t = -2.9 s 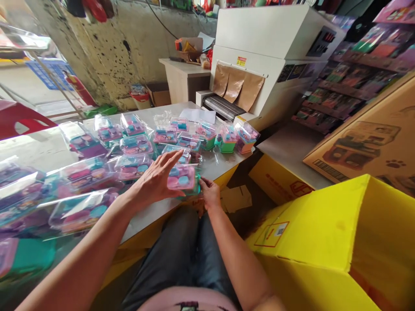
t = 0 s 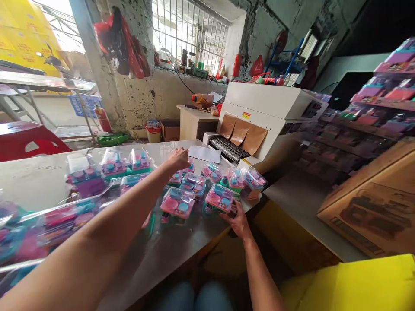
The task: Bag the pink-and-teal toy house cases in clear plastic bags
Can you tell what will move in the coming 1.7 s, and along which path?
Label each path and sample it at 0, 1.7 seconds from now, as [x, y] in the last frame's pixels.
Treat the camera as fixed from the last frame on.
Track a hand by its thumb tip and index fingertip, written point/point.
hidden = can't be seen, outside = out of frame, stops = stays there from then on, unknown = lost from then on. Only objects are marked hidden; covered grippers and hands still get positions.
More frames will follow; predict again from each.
pink-and-teal toy house case in clear bag: [220, 201] [214, 229]
left hand: [190, 165]/[188, 154] [169, 278]/[177, 231]
right hand: [221, 214]/[230, 198] outside

